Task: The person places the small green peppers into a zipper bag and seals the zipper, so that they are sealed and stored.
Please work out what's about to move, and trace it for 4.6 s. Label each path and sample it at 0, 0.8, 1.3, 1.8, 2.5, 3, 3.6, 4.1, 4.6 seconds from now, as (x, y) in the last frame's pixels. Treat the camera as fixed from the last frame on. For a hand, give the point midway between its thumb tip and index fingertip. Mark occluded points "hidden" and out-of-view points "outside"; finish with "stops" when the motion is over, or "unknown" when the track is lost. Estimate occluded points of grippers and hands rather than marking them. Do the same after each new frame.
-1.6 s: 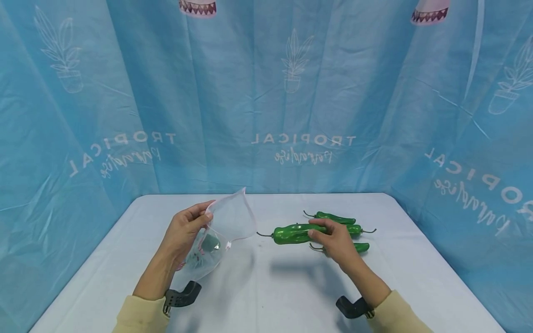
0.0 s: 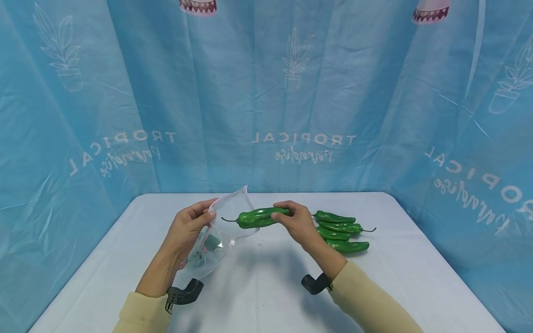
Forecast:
green pepper: (262, 217) (247, 220) (241, 221) (236, 237) stops
right hand: (267, 210) (251, 212) (243, 213) (242, 214) (259, 216) (282, 220) (315, 226) (340, 231) (347, 235)

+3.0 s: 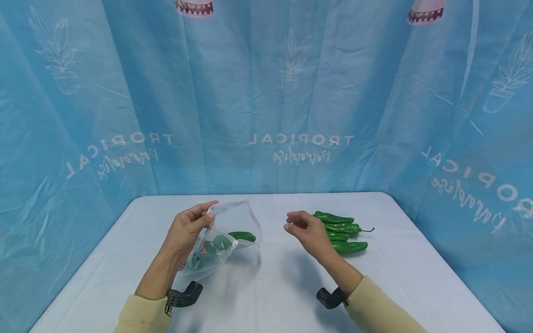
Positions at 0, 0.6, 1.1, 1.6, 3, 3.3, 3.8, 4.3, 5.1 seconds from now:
green pepper: (346, 247) (346, 247) (346, 247) (346, 247) (347, 250) (346, 251) (333, 245) (316, 239) (278, 229)
right hand: (280, 221) (313, 227) (338, 231) (345, 235) (347, 251) (346, 250) (334, 244) (317, 237) (284, 227)

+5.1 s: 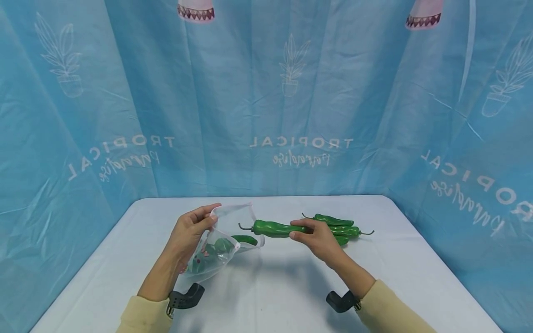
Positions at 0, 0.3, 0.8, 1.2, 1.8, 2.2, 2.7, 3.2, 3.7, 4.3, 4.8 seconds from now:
green pepper: (277, 229) (263, 228) (249, 228) (242, 230) (224, 249) hidden hidden hidden hidden hidden hidden
green pepper: (341, 240) (341, 240) (341, 240) (341, 240) (341, 240) (341, 240) (341, 240) (341, 240) (341, 240) (319, 235) (322, 235)
right hand: (284, 229) (270, 227) (255, 226) (245, 227) (240, 224) (256, 224) (282, 225) (308, 225) (321, 228) (325, 234) (327, 240)

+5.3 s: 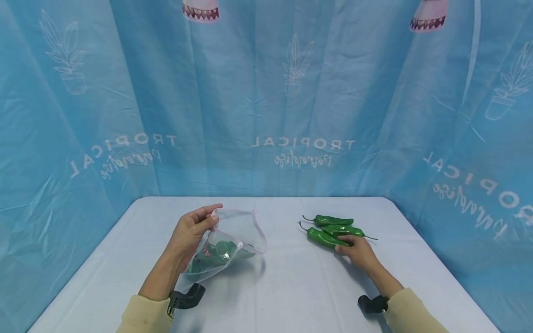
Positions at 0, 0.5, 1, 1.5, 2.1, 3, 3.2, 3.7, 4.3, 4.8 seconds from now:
green pepper: (326, 239) (321, 236) (310, 237) (293, 238) (263, 234) (247, 235) (244, 234) (238, 237) stops
right hand: (330, 242) (325, 240) (313, 241) (297, 241) (268, 235) (247, 233) (244, 233) (237, 233) (265, 227) (297, 225)

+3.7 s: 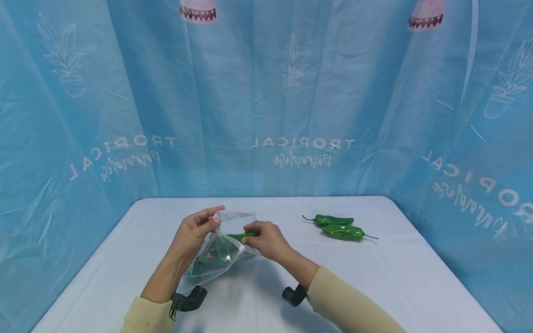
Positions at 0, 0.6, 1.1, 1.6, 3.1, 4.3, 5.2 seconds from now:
green pepper: (343, 232) (343, 232) (343, 232) (343, 232) (342, 232) (337, 235) (305, 237)
right hand: (237, 234) (264, 228) (296, 226) (324, 220) (347, 229) (340, 236) (311, 236)

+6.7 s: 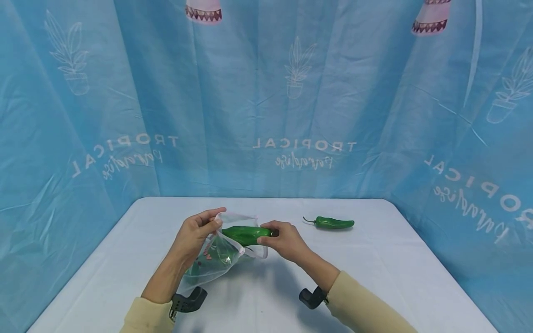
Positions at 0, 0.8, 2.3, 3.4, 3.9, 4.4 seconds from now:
green pepper: (248, 235) (238, 237) (222, 248) stops
right hand: (253, 233) (240, 235) (271, 220) (321, 216) (330, 216) (332, 219)

